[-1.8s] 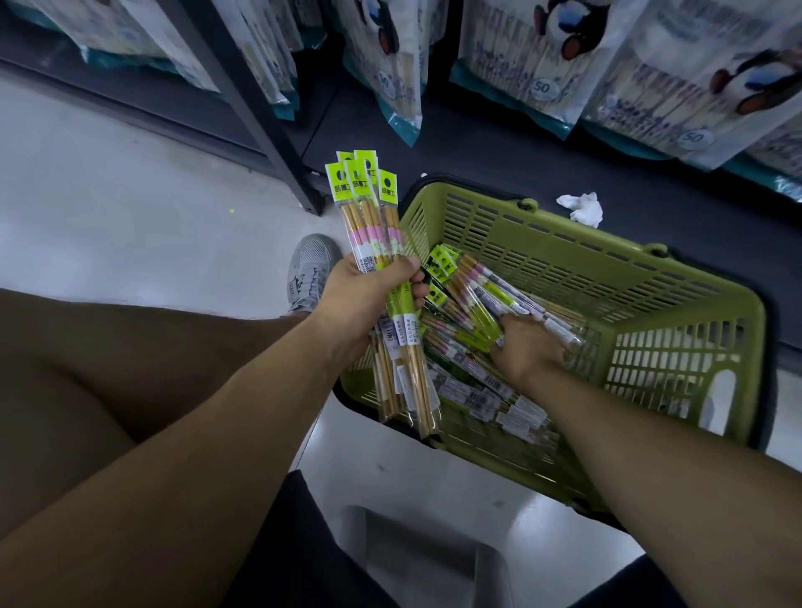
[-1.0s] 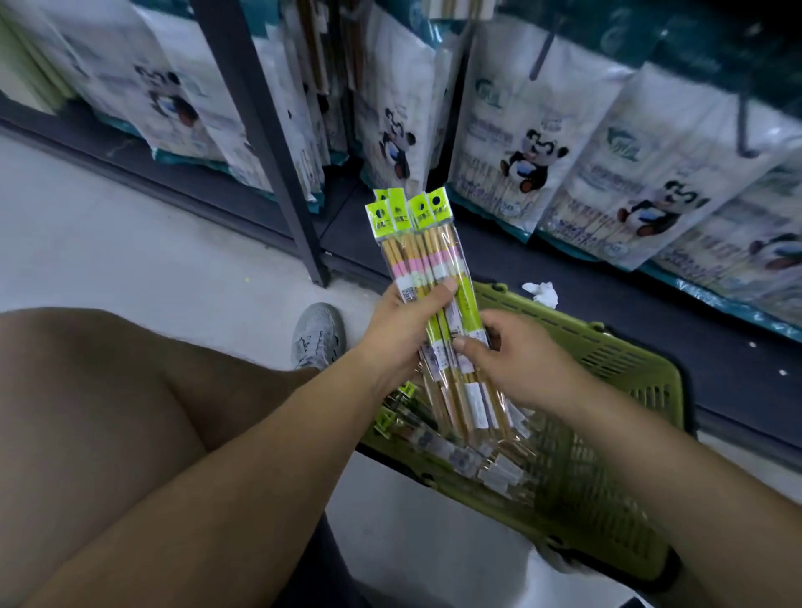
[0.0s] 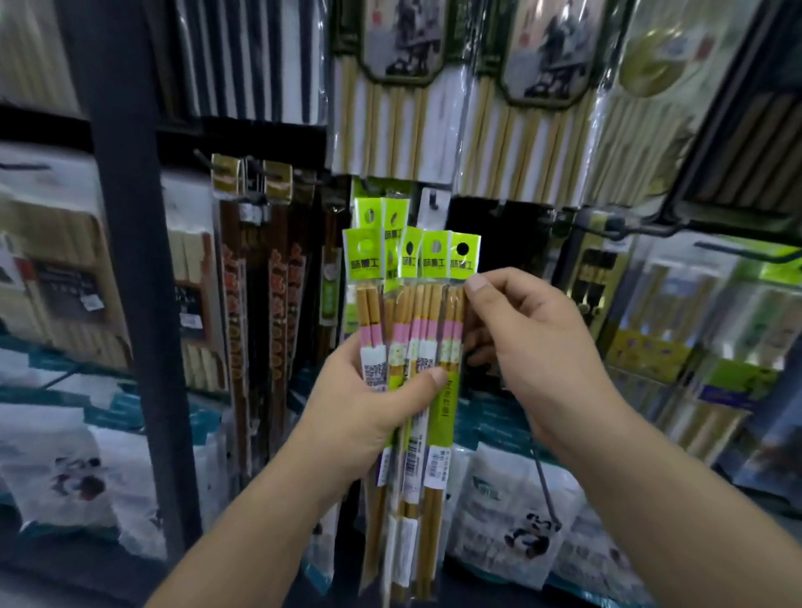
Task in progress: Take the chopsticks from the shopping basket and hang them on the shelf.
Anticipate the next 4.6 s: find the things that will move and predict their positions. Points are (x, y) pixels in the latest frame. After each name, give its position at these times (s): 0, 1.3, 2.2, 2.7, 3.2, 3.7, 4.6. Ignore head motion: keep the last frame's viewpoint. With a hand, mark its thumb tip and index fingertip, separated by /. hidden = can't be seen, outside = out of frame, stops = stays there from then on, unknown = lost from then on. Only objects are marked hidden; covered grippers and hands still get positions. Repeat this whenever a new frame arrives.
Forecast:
bundle of green-tagged chopstick packs: (403, 389) (405, 365) (401, 372) (397, 375) (401, 377) (395, 375) (403, 380)
green-tagged chopstick pack: (445, 407) (466, 323) hidden hidden hidden hidden hidden
green-tagged chopstick pack: hidden hidden (459, 374) (476, 353) (464, 328) hidden hidden
green-tagged chopstick pack: hidden hidden (424, 385) (421, 389) (425, 391) (456, 358) (471, 314)
left hand: (439, 378)/(420, 341) (452, 351)/(425, 314) (444, 345)/(422, 331) (429, 346)/(418, 325) (434, 350)/(419, 318) (439, 352)/(431, 329) (456, 356)/(442, 337)
right hand: (470, 276)/(454, 302) (496, 252)/(484, 267) (484, 252)/(479, 263) (503, 227)/(493, 249) (503, 245)/(492, 276) (494, 231)/(482, 249) (453, 274)/(445, 294)

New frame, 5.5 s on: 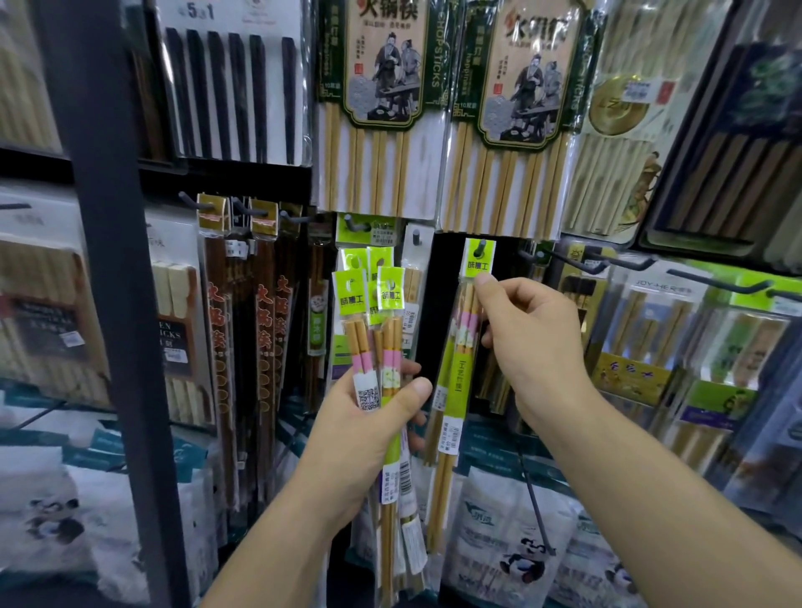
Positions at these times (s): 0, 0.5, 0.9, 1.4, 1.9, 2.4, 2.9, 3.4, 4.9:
bundle of green-tagged chopstick packs: (386, 420) (393, 423) (391, 421) (372, 420) (376, 420) (377, 424) (379, 417) (360, 413) (357, 413)
green-tagged chopstick pack: (456, 399) (452, 357) (455, 371) hidden hidden hidden hidden hidden hidden
green-tagged chopstick pack: (391, 432) (399, 436) (410, 441) (451, 392) (463, 392) (451, 358) (450, 368) (450, 368) hidden
green-tagged chopstick pack: hidden hidden hidden hidden hidden hidden (410, 455) (463, 383) (447, 368)
left hand: (426, 388)/(423, 377) (439, 394)/(415, 381) (443, 399)/(431, 379) (397, 358)/(403, 371) (398, 361)/(401, 366) (404, 365)/(405, 365) (424, 370)/(424, 362) (394, 363)/(397, 357) (400, 371)/(397, 391)
right hand: (484, 269)/(472, 309) (475, 290)/(478, 319) (421, 320)/(428, 334) (479, 264)/(477, 286) (492, 254)/(476, 291) (478, 297)/(481, 322) (421, 327)/(420, 342) (488, 252)/(471, 284) (489, 255)/(477, 281)

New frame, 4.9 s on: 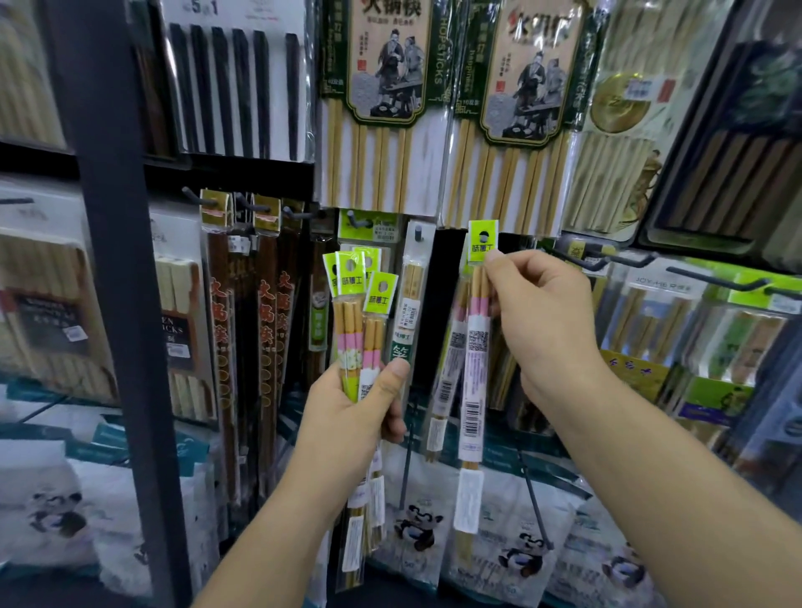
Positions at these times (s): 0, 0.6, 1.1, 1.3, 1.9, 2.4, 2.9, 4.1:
bundle of green-tagged chopstick packs: (358, 407) (375, 411) (383, 394) (374, 396) (376, 405) (380, 414) (376, 410) (376, 408)
green-tagged chopstick pack: (474, 386) (457, 361) (453, 380) (453, 380) hidden hidden hidden hidden
green-tagged chopstick pack: hidden hidden (400, 432) (431, 385) (460, 398) (457, 351) hidden hidden
green-tagged chopstick pack: hidden hidden hidden hidden hidden hidden (447, 372) (462, 357)
left hand: (401, 366)/(398, 386) (391, 351)/(395, 369) (411, 360)/(421, 364) (391, 355)/(411, 365) (399, 359)/(420, 367) (411, 364)/(416, 359) (396, 355)/(410, 353) (406, 361)/(422, 363)
right hand: (490, 251)/(478, 278) (489, 268)/(489, 308) (436, 295)/(429, 322) (477, 261)/(454, 291) (482, 261)/(474, 302) (465, 292)/(461, 312) (476, 263)/(468, 294) (480, 295)/(484, 316)

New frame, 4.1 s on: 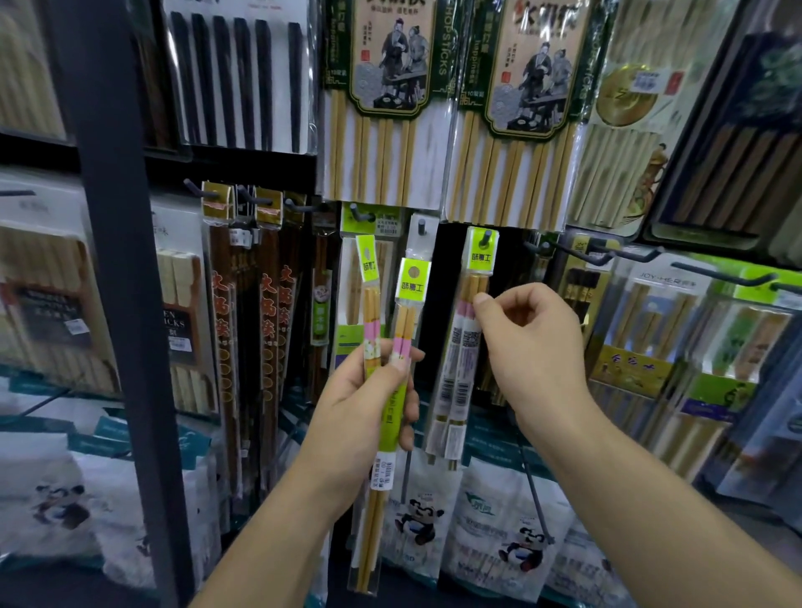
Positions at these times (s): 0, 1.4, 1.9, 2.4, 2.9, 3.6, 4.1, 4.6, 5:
green-tagged chopstick pack: (390, 420) (463, 354) hidden hidden hidden hidden hidden hidden hidden
green-tagged chopstick pack: (371, 382) (408, 399) (465, 379) (460, 377) (457, 361) (457, 327) (453, 328) hidden hidden
left hand: (409, 355)/(425, 357) (423, 350)/(424, 379) (456, 375)/(461, 361) (456, 386)/(457, 374) (475, 287)/(452, 270) (473, 278)/(458, 271) (432, 556)/(434, 536) outside outside
right hand: (483, 289)/(487, 310) (485, 278)/(478, 308) (500, 241)/(484, 283) (483, 270)/(477, 310) (485, 307)/(495, 271) (467, 304)/(467, 284) (463, 607)/(460, 597) outside outside

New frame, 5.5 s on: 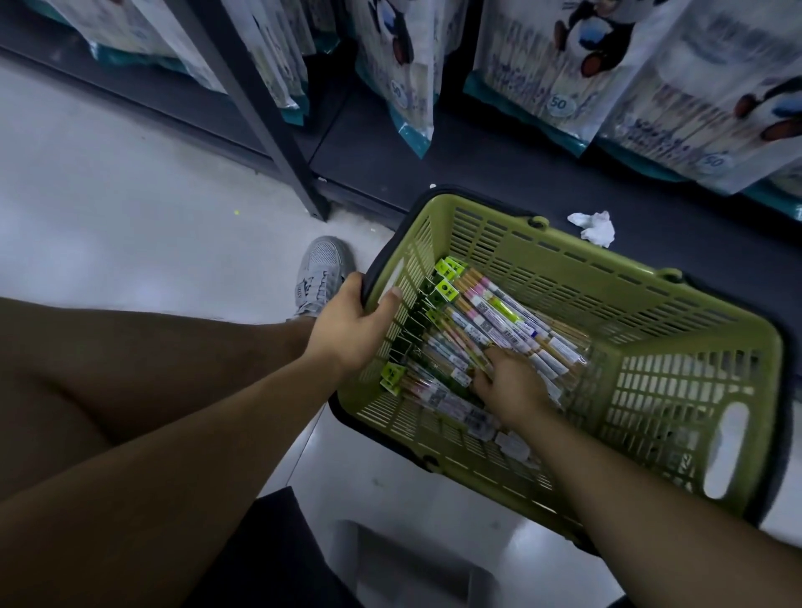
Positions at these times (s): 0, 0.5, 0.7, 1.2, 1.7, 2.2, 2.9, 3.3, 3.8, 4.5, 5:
bundle of green-tagged chopstick packs: (476, 357) (479, 303) (452, 324) (397, 296) (397, 295) (399, 298) (400, 287) (387, 284) (389, 280) (392, 278) (474, 212)
green-tagged chopstick pack: hidden hidden hidden (510, 315) (502, 318) (506, 319) (410, 287) (401, 291) (403, 286) (406, 284) hidden
green-tagged chopstick pack: hidden hidden hidden hidden hidden hidden hidden (509, 327) (504, 330) (518, 316) (536, 239)
left hand: (400, 284)/(385, 296) (433, 279)/(416, 282) (451, 285)/(459, 295) (399, 249)/(399, 272) (398, 243)/(402, 258) (401, 243)/(403, 259) (434, 250)/(413, 260) (412, 251)/(401, 253) (418, 252)/(407, 254) (415, 245)/(405, 250) (539, 156)/(528, 147)
right hand: (478, 366)/(485, 351) (469, 314)/(468, 324) (438, 327)/(441, 334) (504, 338)/(523, 310) (494, 342)/(521, 309) (508, 334)/(520, 321) (407, 329)/(412, 299) (496, 339)/(510, 318) (491, 341)/(507, 330) (513, 321)/(513, 326) (495, 231)/(545, 251)

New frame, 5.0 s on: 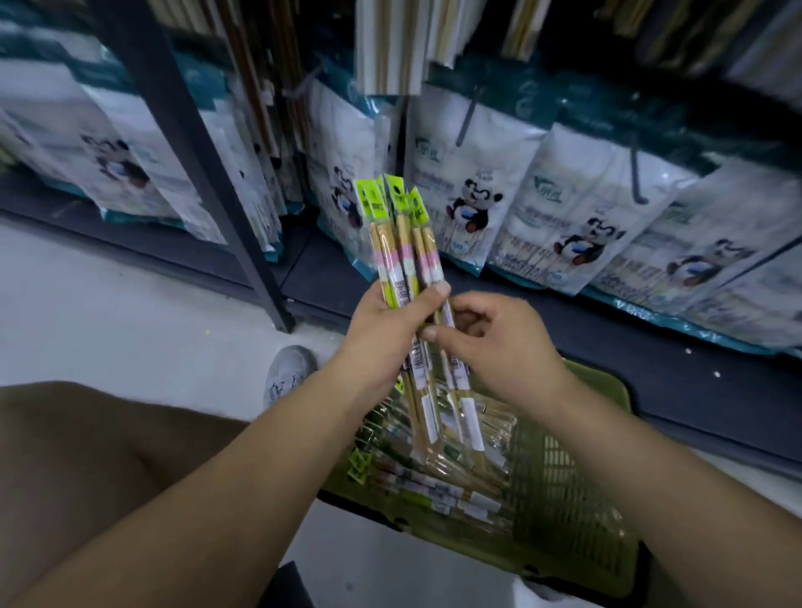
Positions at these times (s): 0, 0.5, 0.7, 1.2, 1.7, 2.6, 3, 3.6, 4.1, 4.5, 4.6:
bundle of green-tagged chopstick packs: (411, 320) (461, 95) outside outside outside outside outside outside outside outside outside
green-tagged chopstick pack: (449, 332) (513, 109) outside outside outside outside hidden hidden hidden hidden hidden
left hand: (442, 288)/(436, 283) (525, 13)/(516, 39) outside outside outside outside outside outside outside outside outside
right hand: (424, 329)/(454, 339) (506, 68)/(515, 102) outside outside outside unknown

